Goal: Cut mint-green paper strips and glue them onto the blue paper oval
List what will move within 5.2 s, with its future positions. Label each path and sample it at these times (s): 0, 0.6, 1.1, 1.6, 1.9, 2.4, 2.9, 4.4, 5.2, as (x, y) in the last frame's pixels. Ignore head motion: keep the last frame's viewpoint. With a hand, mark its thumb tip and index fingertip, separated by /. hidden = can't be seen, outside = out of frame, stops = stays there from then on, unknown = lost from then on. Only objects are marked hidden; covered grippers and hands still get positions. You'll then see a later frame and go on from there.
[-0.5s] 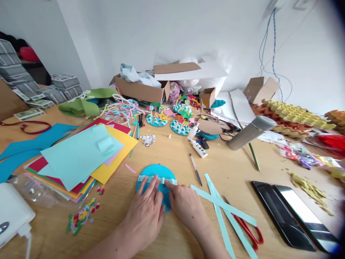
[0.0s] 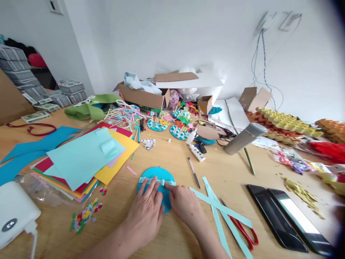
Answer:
flat mint-green paper strip: (220, 206) (220, 206) (220, 206) (211, 204) (213, 198) (162, 190) (157, 188) (151, 189) (151, 190)
left hand: (164, 206)/(163, 196) (158, 197)/(162, 189) (150, 190)/(151, 179) (149, 188)/(149, 178) (142, 180)/(144, 174) (146, 183)/(147, 178) (144, 178)/(144, 183) (137, 187)/(135, 192) (137, 187)/(135, 192)
right hand: (174, 191)/(164, 186) (184, 181)/(176, 175) (226, 203)/(224, 204) (220, 208)/(218, 207) (227, 204)/(230, 209) (175, 193)/(172, 193) (163, 182)/(167, 188) (158, 188)/(157, 188) (157, 189)/(156, 188)

